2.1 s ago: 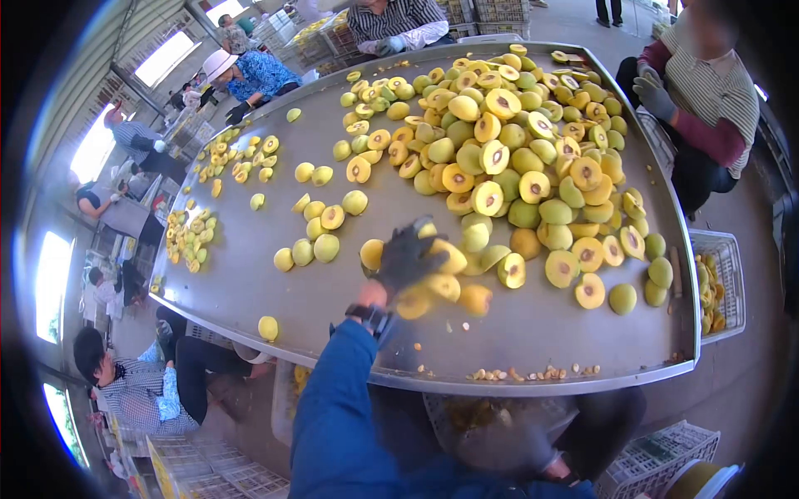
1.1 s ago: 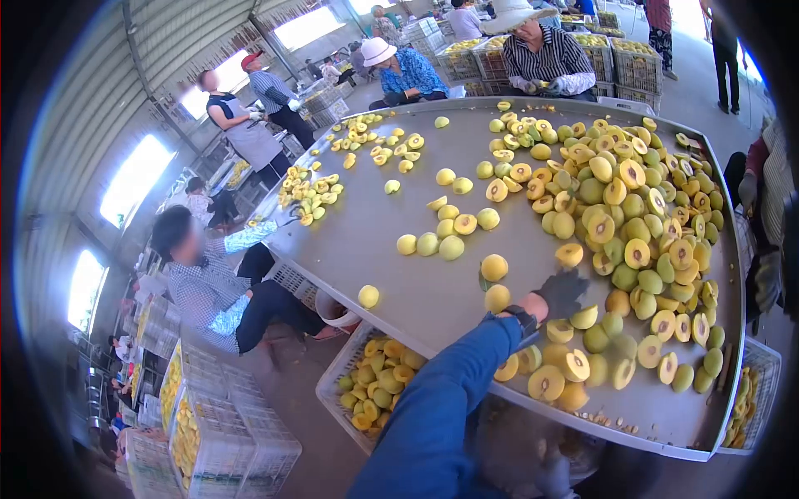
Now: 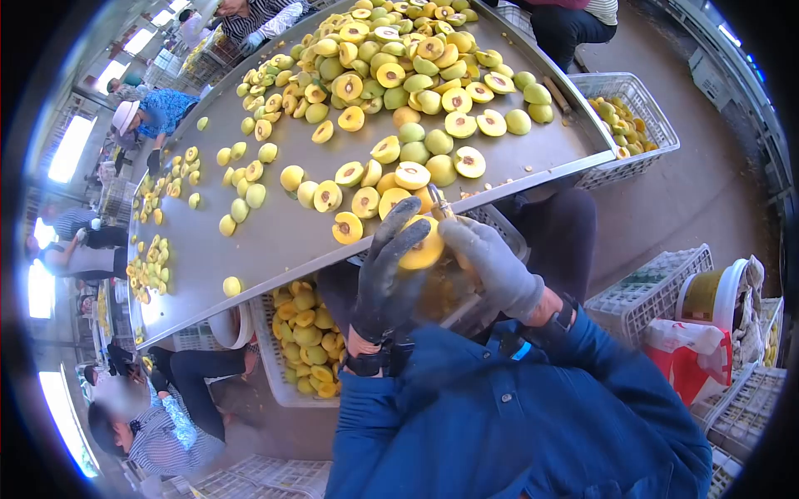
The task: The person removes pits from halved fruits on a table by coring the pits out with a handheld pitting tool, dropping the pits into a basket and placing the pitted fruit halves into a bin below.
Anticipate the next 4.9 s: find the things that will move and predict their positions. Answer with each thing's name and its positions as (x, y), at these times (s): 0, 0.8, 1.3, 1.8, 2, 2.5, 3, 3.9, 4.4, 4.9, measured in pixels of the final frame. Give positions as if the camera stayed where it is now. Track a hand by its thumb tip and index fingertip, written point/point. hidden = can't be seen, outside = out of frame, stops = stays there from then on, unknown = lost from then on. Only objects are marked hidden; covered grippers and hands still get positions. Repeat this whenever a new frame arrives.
wooden-handled pitting tool: (444, 212) (426, 274) (423, 284) (428, 311) (432, 307) (420, 288) (468, 268) (408, 236) (421, 272) (426, 284)
yellow peach half: (419, 243) (397, 265) (396, 272) (412, 282) (406, 279) (395, 260) (312, 293) hidden hidden hidden
yellow peach half: (347, 227) (347, 227) (347, 227) (347, 227) (347, 227) (347, 227) (347, 227) (394, 259) (392, 263) (404, 262)
left hand: (424, 264)/(418, 221) (382, 256)/(367, 220) (396, 290)/(383, 246) (385, 273)/(413, 234) (373, 274)/(406, 237) (350, 246)/(395, 225) (291, 278)/(288, 269) (390, 251)/(382, 232) (361, 255)/(390, 237) (366, 246)/(404, 237)
right hand: (436, 238)/(427, 229) (427, 297)/(442, 279) (430, 301)/(440, 287) (428, 327)/(434, 318) (433, 334)/(435, 332) (428, 317)/(440, 326) (468, 278)/(477, 267) (410, 253)/(417, 234) (431, 289)/(437, 274) (427, 308)/(427, 302)

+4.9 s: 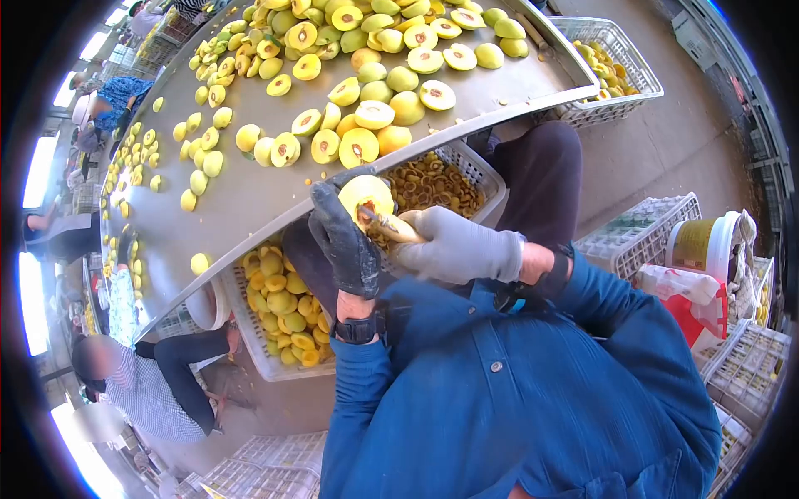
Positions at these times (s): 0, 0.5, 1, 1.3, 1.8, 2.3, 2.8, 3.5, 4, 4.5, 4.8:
wooden-handled pitting tool: (395, 227) (403, 249) (408, 235) (394, 226) (449, 212) (447, 222) (414, 162) (413, 149) (392, 145) (392, 205) (398, 211)
yellow peach half: (366, 203) (382, 221) (396, 212) (367, 190) (270, 258) hidden hidden hidden hidden hidden hidden
yellow peach half: (326, 146) (326, 146) (326, 146) (326, 146) (326, 146) (326, 146) (326, 146) (332, 146) (355, 168) (363, 195) (374, 200)
yellow peach half: (306, 122) (306, 122) (306, 122) (306, 122) (306, 122) (306, 122) (302, 129) (306, 145) stops
brown peach pit: hidden hidden hidden hidden hidden hidden hidden hidden (359, 167) (367, 193) (378, 201)
left hand: (318, 188)/(364, 175) (321, 200)/(378, 193) (348, 167)/(392, 185) (294, 179)/(347, 164) (237, 250)/(245, 235) (302, 130)/(279, 110) (305, 129)/(290, 102) (340, 154)/(328, 134) (342, 185)/(335, 151) (307, 186)/(330, 149) (321, 180)/(344, 150)
right hand: (398, 255)/(398, 248) (401, 276)/(407, 280) (410, 263)/(423, 264) (406, 259)/(416, 265) (453, 222)/(462, 212) (456, 230)/(460, 222) (409, 182)/(418, 168) (406, 165)/(412, 152) (375, 163)/(379, 169) (403, 224)/(415, 206) (417, 230)/(425, 216)

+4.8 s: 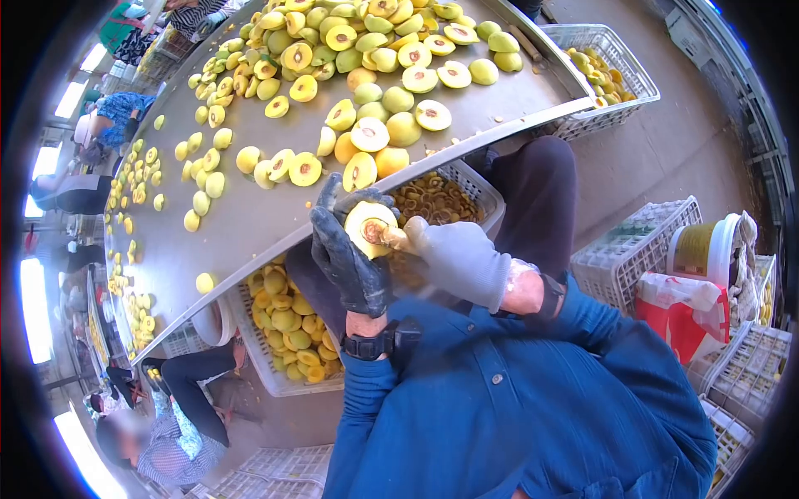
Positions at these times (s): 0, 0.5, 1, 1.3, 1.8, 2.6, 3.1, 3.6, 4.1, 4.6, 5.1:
wooden-handled pitting tool: (395, 237) (398, 239) (398, 245) (400, 251) (431, 234) (433, 224) (391, 172) (387, 221) (378, 233) stops
yellow peach half: (371, 230) (368, 223) (373, 228) (384, 228) (339, 219) hidden hidden hidden hidden hidden hidden
yellow peach half: (305, 168) (305, 168) (305, 168) (305, 168) (305, 168) (308, 162) (350, 203) (340, 216) (350, 216) stops
brown peach pit: (375, 231) (369, 228) (376, 236) (382, 240) (401, 224) hidden hidden hidden hidden hidden hidden
left hand: (318, 213)/(340, 181) (315, 196)/(353, 173) (328, 211)/(351, 181) (339, 208)/(384, 188) (285, 218)/(319, 184) (316, 165)/(306, 154) (351, 204)/(336, 185) (362, 211)/(338, 188) (363, 222)/(347, 201) (343, 200)/(340, 182) (331, 215)/(334, 190)
right hand: (414, 255)/(422, 242) (394, 267)/(404, 272) (402, 268)/(398, 257) (403, 280)/(401, 277) (437, 255)/(443, 249) (434, 236)/(442, 224) (372, 194)/(377, 190) (381, 236)/(400, 220) (392, 261)/(399, 236) (394, 250)/(401, 232) (388, 251)/(393, 229)

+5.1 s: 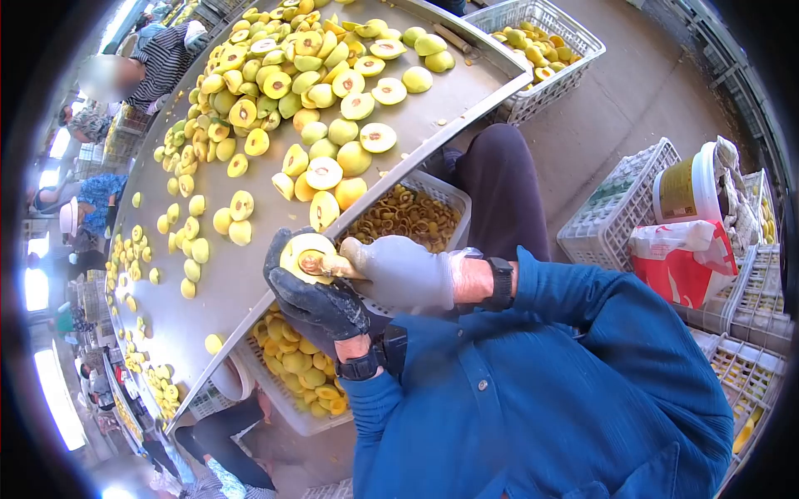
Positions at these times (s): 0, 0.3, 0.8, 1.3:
wooden-handled pitting tool: (337, 266) (343, 263) (359, 268) (364, 287)
yellow peach half: (308, 259) (310, 251) (331, 251) (334, 271)
left hand: (288, 265)/(290, 240) (285, 258)/(290, 232) (299, 250)/(322, 228) (290, 275)/(322, 251)
right hand: (354, 282)/(354, 260) (353, 281)/(356, 265) (369, 287)/(373, 276) (375, 311)/(379, 299)

